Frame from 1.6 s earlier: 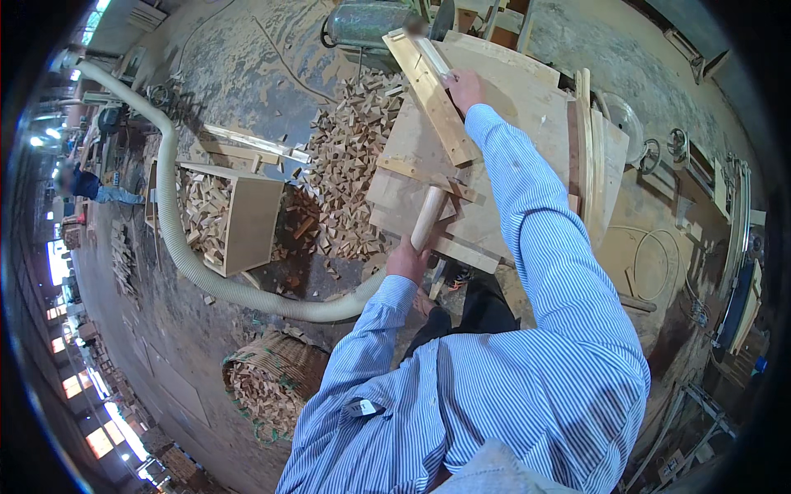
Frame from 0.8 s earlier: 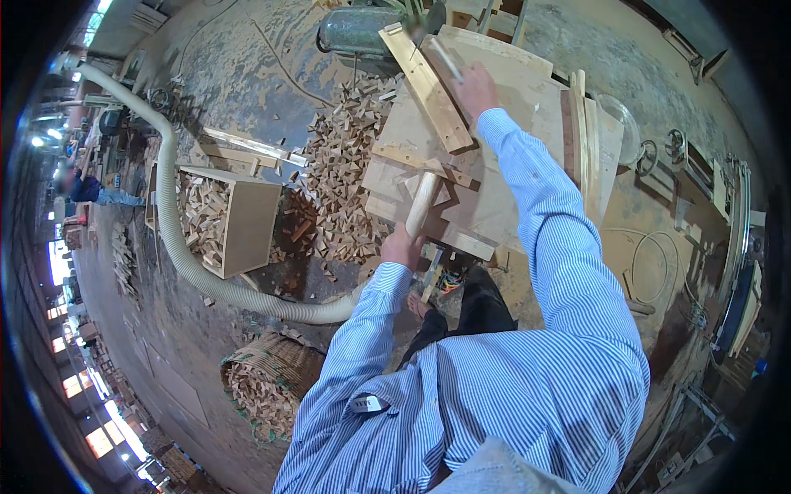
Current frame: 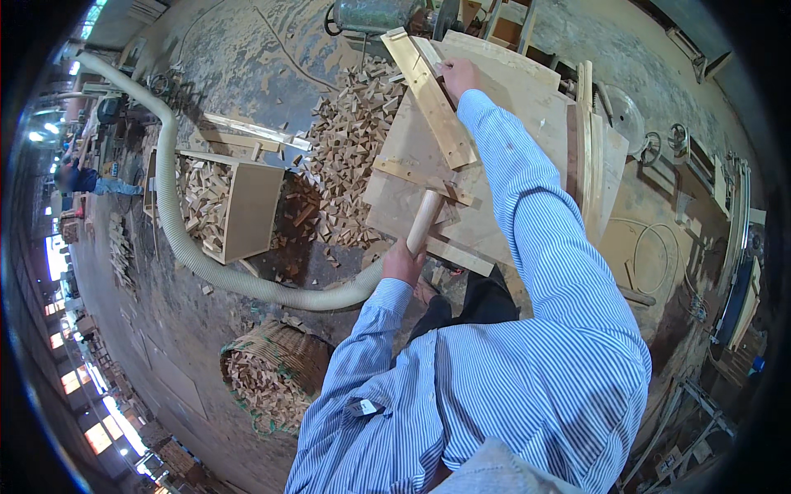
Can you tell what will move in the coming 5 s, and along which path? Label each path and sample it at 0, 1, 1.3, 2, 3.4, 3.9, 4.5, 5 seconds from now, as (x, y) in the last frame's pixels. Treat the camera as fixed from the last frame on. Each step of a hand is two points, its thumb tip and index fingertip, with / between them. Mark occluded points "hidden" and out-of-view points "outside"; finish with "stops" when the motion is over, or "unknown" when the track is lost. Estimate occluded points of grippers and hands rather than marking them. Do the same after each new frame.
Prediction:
plywood sliding saw table with angled fence and handle: (488, 153) (486, 149) (490, 142) (498, 160) (495, 150) (492, 156) (500, 132) (503, 119)
short pale wood strip: (430, 56) (449, 56) (528, 109) (568, 197) (491, 101) (440, 68) (446, 47) (453, 42)
left hand: (424, 251)/(408, 246) (434, 239)/(418, 229) (438, 229)/(421, 226) (425, 231)/(409, 229) (426, 238)/(407, 237) (423, 249)/(406, 245) (432, 226)/(416, 220) (436, 210)/(419, 206)
right hand: (439, 66)/(442, 66) (451, 73)/(463, 71) (514, 98)/(512, 99) (552, 198)/(564, 187) (495, 134)/(504, 123) (448, 86)/(452, 87) (457, 63)/(456, 65) (461, 58)/(466, 56)

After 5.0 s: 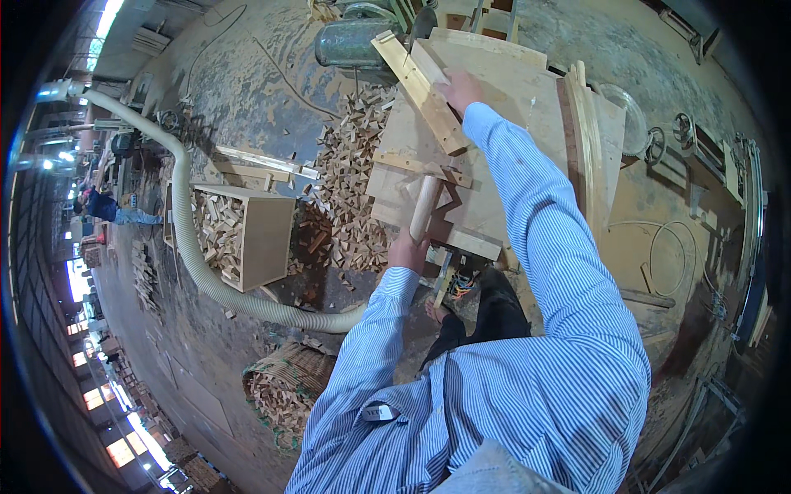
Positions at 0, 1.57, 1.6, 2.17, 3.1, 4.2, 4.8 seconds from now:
plywood sliding saw table with angled fence and handle: (488, 138) (488, 131) (489, 132) (475, 170) (488, 134) (467, 186) (483, 151)
short pale wood strip: (429, 65) (427, 55) (428, 55) (418, 86) (421, 57) (404, 81) (414, 62)
left hand: (428, 238)/(412, 234) (431, 232)/(414, 229) (430, 233)/(414, 230) (420, 267)/(404, 264) (429, 238)/(412, 236) (416, 284)/(401, 278) (424, 255)/(410, 254)
right hand: (439, 81)/(444, 78) (434, 66)/(439, 66) (437, 68)/(442, 67) (430, 96)/(432, 95) (425, 59)/(429, 60) (412, 90)/(419, 92) (424, 67)/(424, 68)

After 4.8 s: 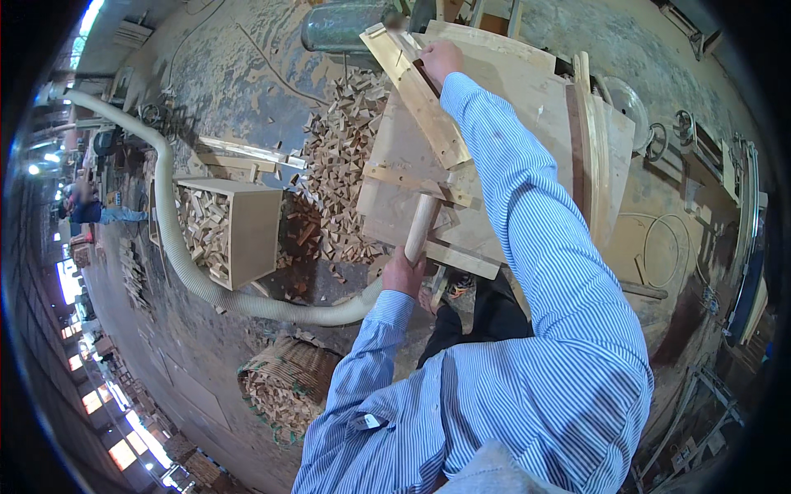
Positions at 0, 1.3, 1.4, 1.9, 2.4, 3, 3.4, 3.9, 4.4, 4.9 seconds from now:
plywood sliding saw table with angled fence and handle: (492, 151) (470, 200) (470, 200) (469, 215) (454, 228) (447, 235) (454, 244) (458, 267) (516, 258) (516, 246)
short pale wood strip: (412, 48) (344, 297) (333, 321) (409, 398) (375, 364) (370, 355) hidden hidden hidden hidden
long pale wood strip: (588, 158) (588, 158) (588, 158) (588, 158) (588, 158) (588, 158) (588, 158) (588, 158) (588, 158) (529, 171)
left hand: (423, 256)/(408, 255) (349, 293)/(352, 281) (339, 316)/(341, 306) (405, 389)/(404, 390) (381, 364)/(382, 366) (369, 352)/(377, 356) (271, 326)/(274, 321) (377, 325)/(370, 318) (393, 315)/(371, 310) (386, 314)/(365, 311)
right hand: (423, 53)/(423, 54) (357, 309)/(353, 301) (348, 327)/(344, 316) (356, 330)/(371, 313) (354, 335)/(367, 317) (355, 333)/(366, 316) (354, 334)/(368, 316) (386, 345)/(386, 334) (592, 322)/(602, 310) (537, 301)/(552, 288)

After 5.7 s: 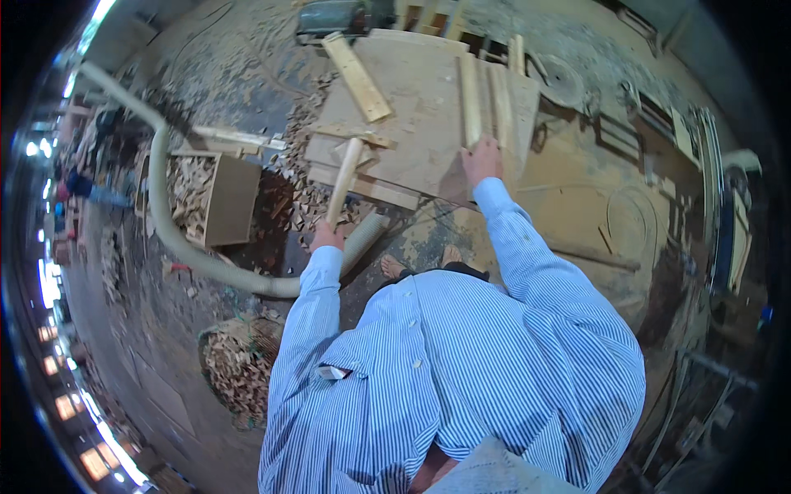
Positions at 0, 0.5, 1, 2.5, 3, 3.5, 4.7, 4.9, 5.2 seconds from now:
plywood sliding saw table with angled fence and handle: (418, 119) (385, 133) (384, 122) (386, 124) (387, 120) (386, 115) (419, 47) (418, 51) (404, 70)
long pale wood strip: (471, 105) (467, 124) (442, 103) (430, 110) (391, 110) (393, 104) (405, 58) stops
left hand: (341, 227)/(327, 224) (352, 227)/(342, 225) (350, 232)/(339, 231) (354, 196)/(342, 203) (351, 202)/(338, 212) (356, 199)/(343, 208) (375, 125)/(361, 139) (373, 130)/(359, 143) (368, 152)/(353, 164)
right hand: (467, 151)/(483, 143) (459, 158)/(475, 156) (449, 132)/(460, 119) (421, 105)/(431, 100) (381, 103)/(388, 96) (375, 94)/(383, 87) (393, 41)/(399, 41) (394, 49)/(401, 46) (394, 58)/(402, 54)

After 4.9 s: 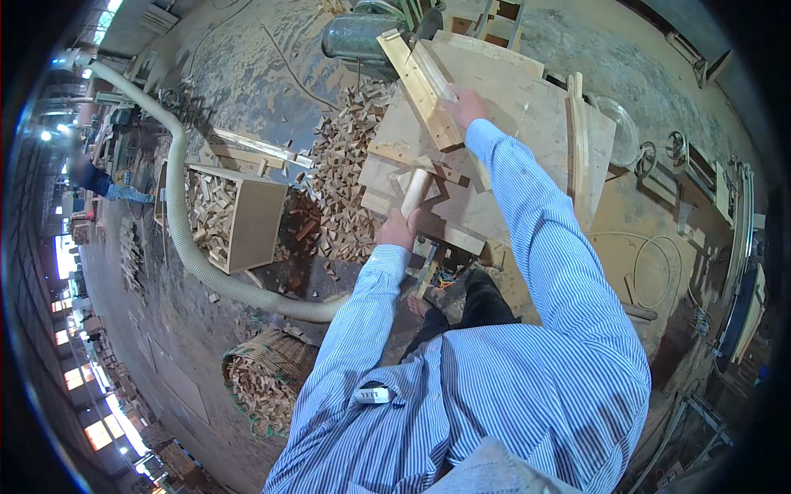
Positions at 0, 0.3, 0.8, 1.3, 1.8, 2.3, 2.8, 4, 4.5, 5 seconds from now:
plywood sliding saw table with angled fence and handle: (484, 140) (472, 161) (463, 189) (471, 167) (486, 133) (478, 150) (466, 176) (486, 138) (470, 166) (469, 170)
long pale wood strip: (456, 105) (458, 117) (433, 139) (442, 120) (452, 88) (454, 104) (434, 121) (447, 91) (440, 123) (432, 110)
left hand: (417, 210)/(400, 219) (410, 235)/(392, 242) (403, 260)/(387, 264) (409, 241)/(392, 247) (420, 203)/(402, 212) (414, 222)/(396, 230) (406, 250)/(390, 255) (418, 208)/(400, 217) (408, 240)/(392, 247) (408, 245)/(391, 252)
right hand: (445, 99)/(452, 93) (446, 116)/(455, 109) (431, 139)/(438, 137) (433, 115)/(442, 116) (444, 86)/(450, 86) (451, 108)/(461, 101) (436, 126)/(442, 122) (446, 97)/(455, 92) (445, 128)/(453, 129) (432, 109)/(435, 108)

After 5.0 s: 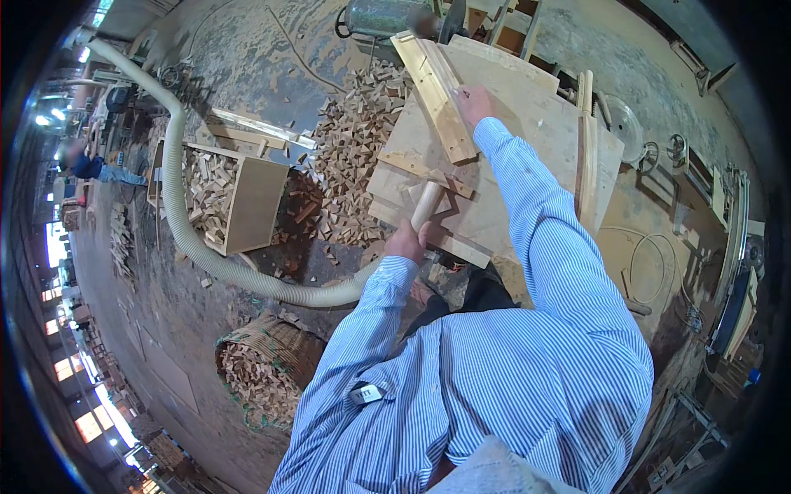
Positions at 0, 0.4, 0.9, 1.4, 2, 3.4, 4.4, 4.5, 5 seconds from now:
plywood sliding saw table with angled fence and handle: (492, 152) (501, 132) (509, 120) (495, 145) (493, 148) (501, 150) (489, 175) (489, 173) (487, 165)
long pale wood strip: (455, 91) (462, 72) (471, 70) (464, 96) (455, 81) (506, 107) (483, 93) (465, 93) (442, 92)
left hand: (428, 223)/(409, 230) (436, 201)/(417, 209) (441, 184)/(422, 192) (431, 213)/(411, 220) (430, 218)/(411, 226) (428, 210)/(409, 217) (417, 241)/(399, 247) stops
right hand: (456, 91)/(458, 90) (463, 73)/(465, 74) (473, 70)/(476, 68) (470, 108)/(475, 105) (457, 85)/(460, 87) (506, 114)/(511, 111) (493, 112)/(507, 102) (471, 114)/(486, 107) (441, 106)/(454, 106)

